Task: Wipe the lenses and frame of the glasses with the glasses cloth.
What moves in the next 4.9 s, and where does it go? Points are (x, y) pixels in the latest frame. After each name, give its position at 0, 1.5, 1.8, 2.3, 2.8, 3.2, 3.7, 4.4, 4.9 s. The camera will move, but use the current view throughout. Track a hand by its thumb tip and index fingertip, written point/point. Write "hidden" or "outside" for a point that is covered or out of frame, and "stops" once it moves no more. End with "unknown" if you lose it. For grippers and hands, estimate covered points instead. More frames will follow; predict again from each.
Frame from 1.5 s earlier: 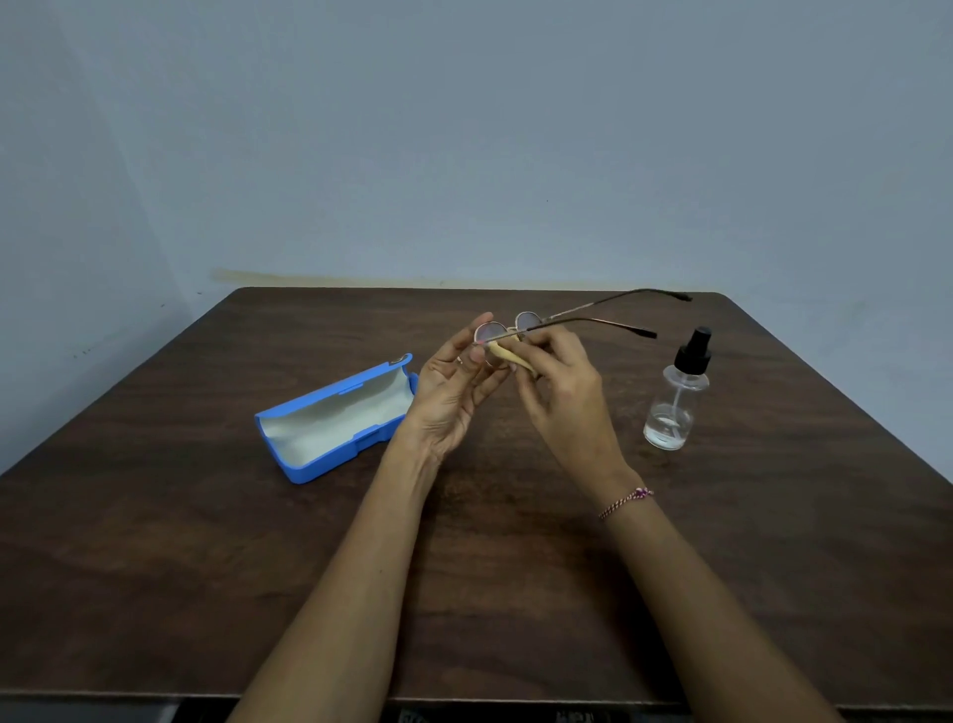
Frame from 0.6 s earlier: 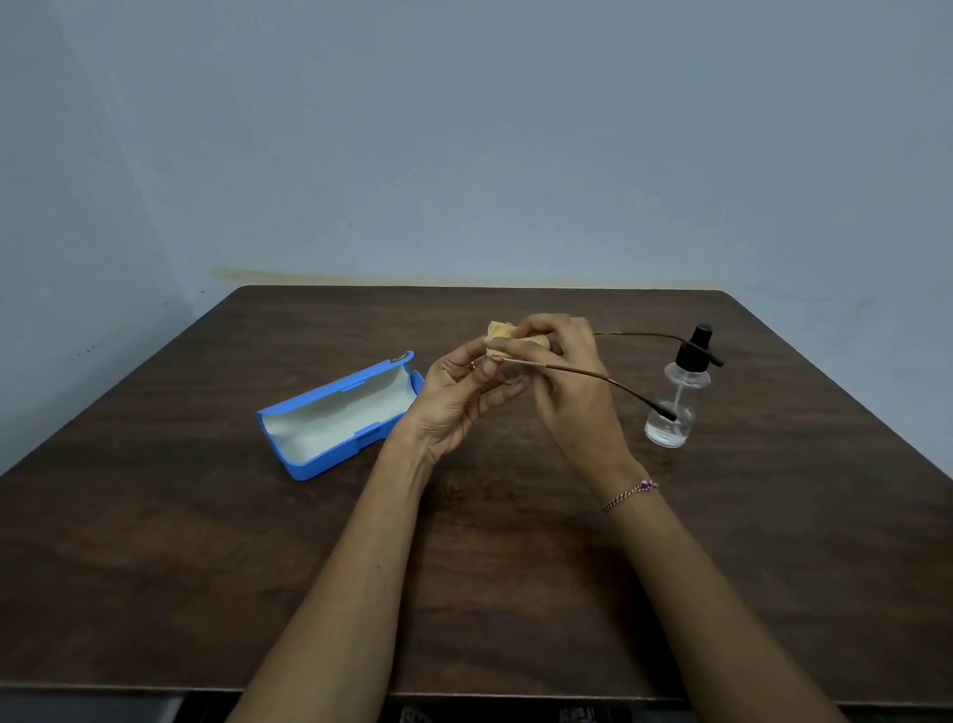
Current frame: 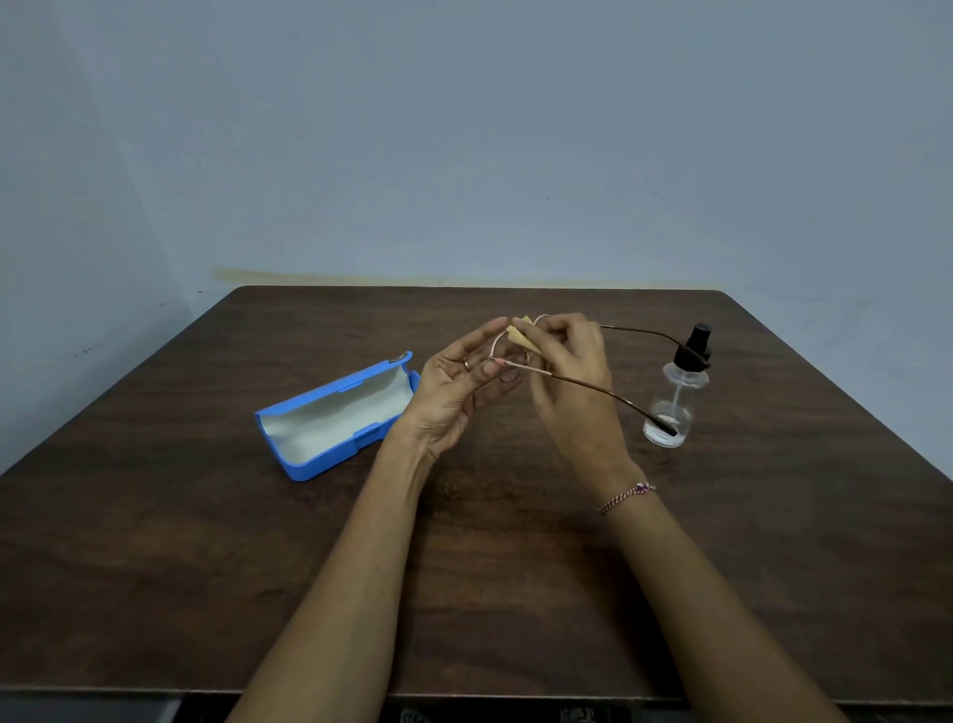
round metal-frame glasses: (529, 338) (500, 321) (518, 332) (526, 339) stops
yellow glasses cloth: (521, 334) (491, 353) (502, 342) (502, 338) (525, 330) (535, 331) (535, 333) (542, 329) (553, 327)
left hand: (513, 364)/(517, 324) (479, 340)/(485, 308) (498, 351)/(505, 320) (501, 358)/(513, 324) (508, 363)/(518, 323) (494, 353)/(505, 317) stops
right hand: (539, 357)/(522, 316) (516, 369)/(493, 340) (521, 363)/(502, 334) (534, 353)/(505, 325) (556, 347)/(524, 321) (572, 349)/(541, 322) (567, 348)/(535, 323) (570, 342)/(542, 319) (569, 339)/(562, 308)

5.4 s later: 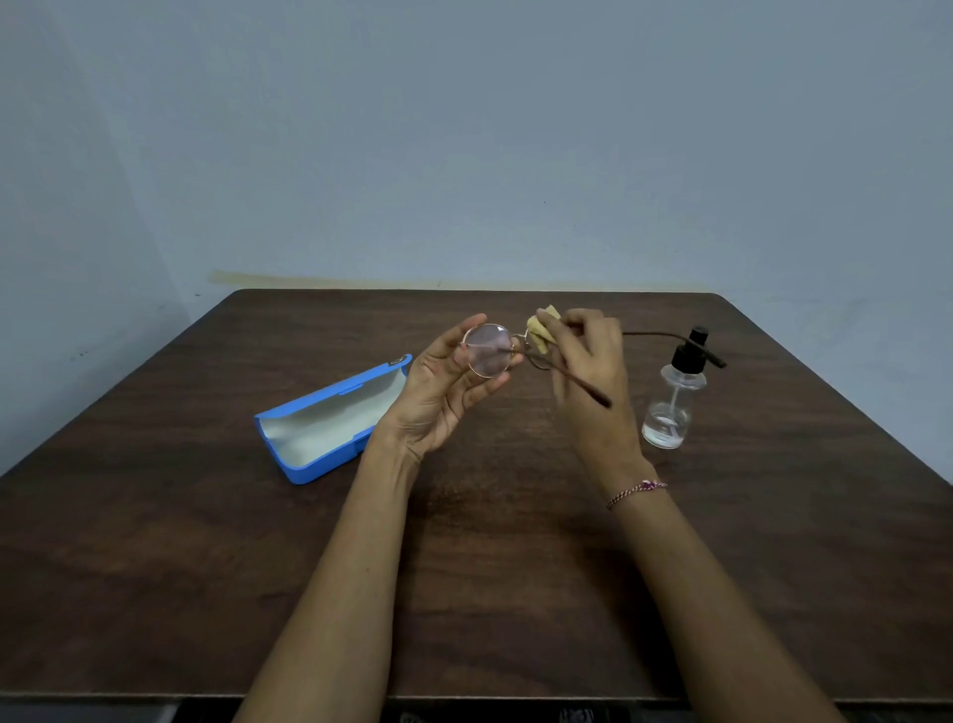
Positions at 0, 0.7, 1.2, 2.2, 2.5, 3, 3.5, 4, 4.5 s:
round metal-frame glasses: (520, 340) (508, 336) (515, 335) (470, 340) (466, 342) (490, 356) (490, 355) (473, 351) (477, 362)
yellow glasses cloth: (541, 328) (529, 340) (541, 344) (510, 346) (519, 357) (533, 345) (542, 339) (515, 349) (500, 354)
left hand: (482, 347)/(495, 316) (464, 327)/(484, 319) (505, 349)/(523, 347) (497, 339)/(510, 321) (491, 343)/(499, 322) (513, 365)/(525, 353) (517, 369)/(525, 348) (481, 349)/(497, 328) (504, 365)/(517, 329)
right hand: (557, 349)/(549, 311) (534, 351)/(536, 323) (548, 349)/(543, 333) (525, 356)/(518, 332) (519, 362)/(517, 346) (537, 352)/(536, 337) (535, 354)/(556, 302) (525, 363)/(512, 329) (522, 364)/(499, 332)

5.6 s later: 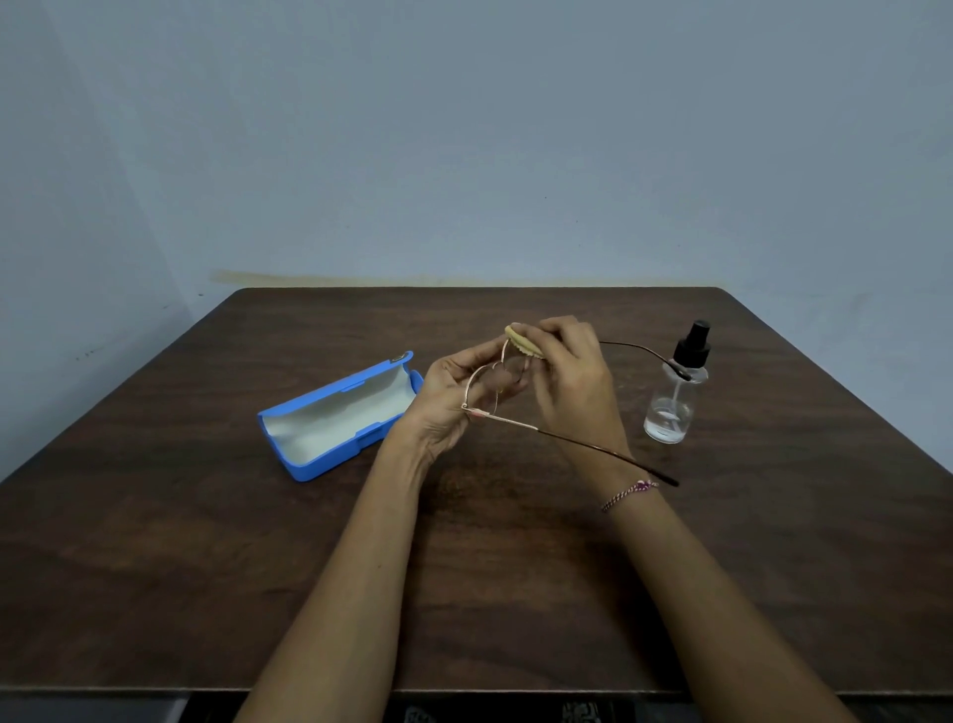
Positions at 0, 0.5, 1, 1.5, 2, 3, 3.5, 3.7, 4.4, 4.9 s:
round metal-frame glasses: (497, 367) (500, 367) (493, 362) (479, 355) (476, 348) (472, 341) (477, 347) (500, 330) (550, 332) (549, 323)
yellow glasses cloth: (523, 341) (526, 346) (518, 347) (520, 361) (514, 362) (505, 350) (527, 339) (554, 327) (594, 311) (604, 281)
left hand: (525, 377)/(521, 345) (517, 383)/(522, 334) (516, 375)/(524, 334) (505, 366)/(509, 325) (497, 355)/(503, 326) (494, 338)/(508, 325) (491, 342)/(526, 352) (507, 336)/(532, 344) (505, 309)/(527, 275) (503, 314)/(523, 276)
right hand: (543, 354)/(522, 321) (534, 359)/(524, 330) (526, 357)/(512, 331) (523, 367)/(511, 342) (517, 369)/(505, 341) (509, 362)/(506, 333) (538, 347)/(529, 322) (562, 333)/(554, 319) (608, 307)/(590, 298) (615, 279)/(618, 250)

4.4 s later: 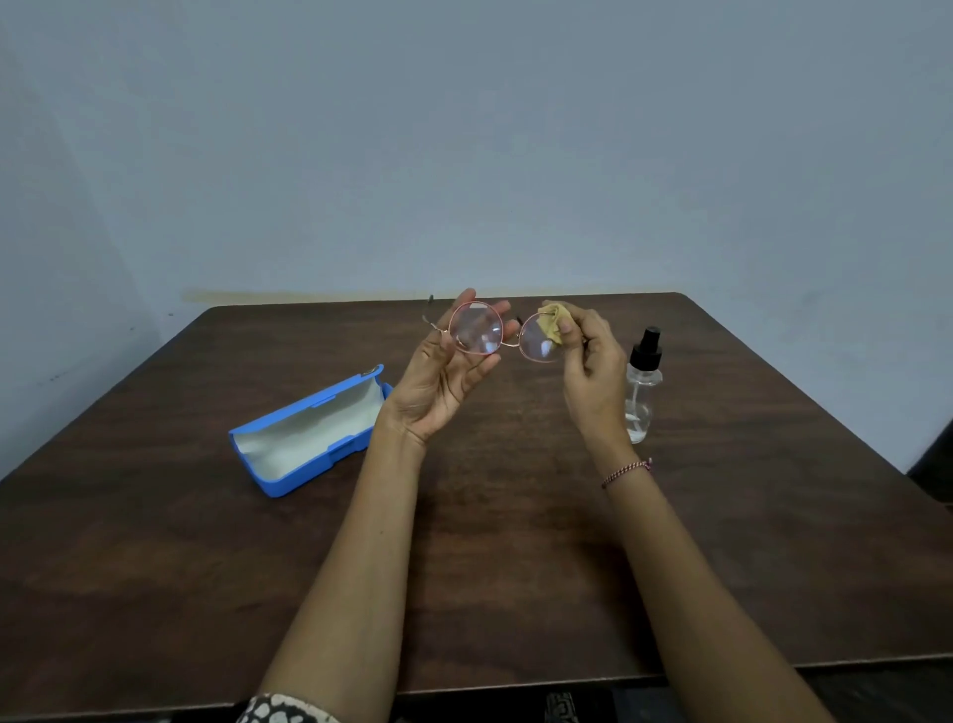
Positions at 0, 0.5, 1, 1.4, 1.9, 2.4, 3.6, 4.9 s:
round metal-frame glasses: (511, 341) (507, 333) (494, 321) (495, 325) (497, 330) (499, 332) (498, 342) (510, 348)
yellow glasses cloth: (552, 321) (558, 292) (471, 342) (479, 337) (490, 326) (482, 329) (490, 340) (512, 333)
left hand: (465, 322)/(486, 288) (463, 327)/(483, 290) (459, 320)/(474, 288) (460, 323)/(476, 288) (467, 326)/(486, 292) (470, 330)/(491, 297) (474, 340)/(496, 315) (493, 353)/(509, 319)
right hand: (565, 316)/(549, 308) (567, 290)/(569, 264) (492, 353)/(478, 326) (504, 347)/(488, 322) (506, 340)/(497, 311) (495, 345)/(487, 316) (501, 347)/(493, 325) (511, 340)/(507, 309)

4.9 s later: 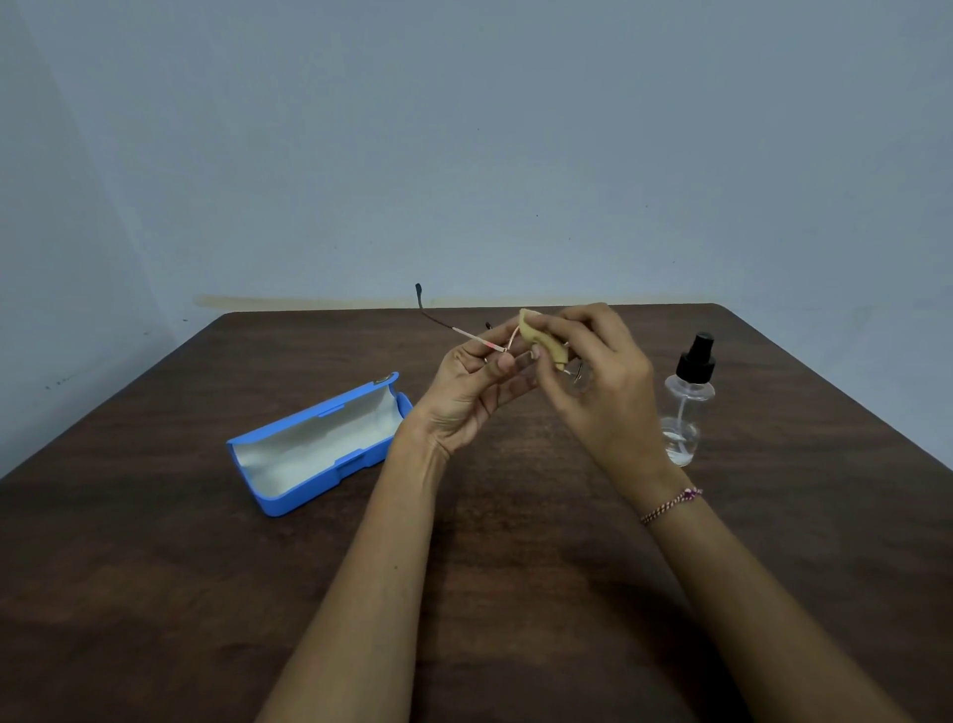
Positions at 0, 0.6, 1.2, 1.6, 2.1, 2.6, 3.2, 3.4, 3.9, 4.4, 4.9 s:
round metal-frame glasses: (541, 353) (531, 342) (532, 335) (533, 328) (521, 321) (516, 324) (510, 327) (521, 335) (527, 350) (533, 356) (532, 358)
yellow glasses cloth: (542, 337) (512, 345) (504, 346) (496, 333) (514, 334) (541, 329) (538, 320) (554, 313) (562, 328) (556, 337) (551, 338)
left hand: (522, 358)/(539, 322) (506, 344)/(517, 306) (500, 335)/(507, 292) (496, 331)/(504, 290) (476, 316)/(486, 277) (470, 320)/(482, 281) (465, 317)/(480, 280) (477, 324)/(490, 286) (483, 332)/(500, 297) (491, 332)/(507, 296) (490, 334)/(507, 299)
right hand: (541, 345)/(537, 310) (521, 356)/(514, 327) (521, 362)/(512, 340) (518, 356)/(506, 326) (541, 356)/(520, 324) (561, 347)/(545, 318) (540, 349)/(529, 313) (565, 333)/(556, 304) (565, 330)/(563, 303) (544, 339)/(543, 315) (546, 339)/(542, 319)

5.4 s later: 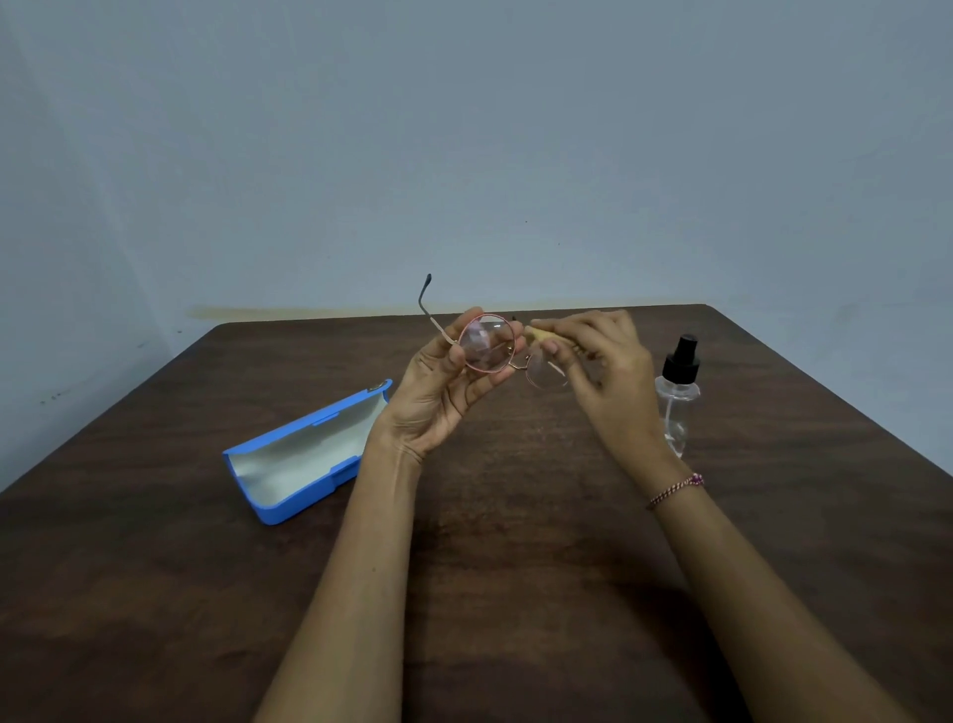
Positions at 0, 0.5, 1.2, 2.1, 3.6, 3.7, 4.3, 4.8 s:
round metal-frame glasses: (520, 364) (510, 344) (511, 335) (512, 332) (505, 334) (499, 331) (483, 324) (488, 324)
yellow glasses cloth: (548, 337) (558, 337) (558, 332) (570, 330) (543, 327) (525, 327) (519, 341) (539, 332)
left hand: (475, 339)/(492, 305) (464, 319)/(487, 291) (535, 349)/(540, 320) (533, 344)/(542, 318) (521, 349)/(533, 323) (519, 341)/(526, 318) (499, 331)/(513, 316) (502, 334)/(522, 317)
right hand: (545, 338)/(537, 317) (562, 330)/(557, 308) (565, 326)/(566, 304) (561, 334)/(568, 297) (551, 349)/(538, 310) (539, 356)/(522, 322) (536, 366)/(519, 339) (554, 354)/(540, 327)

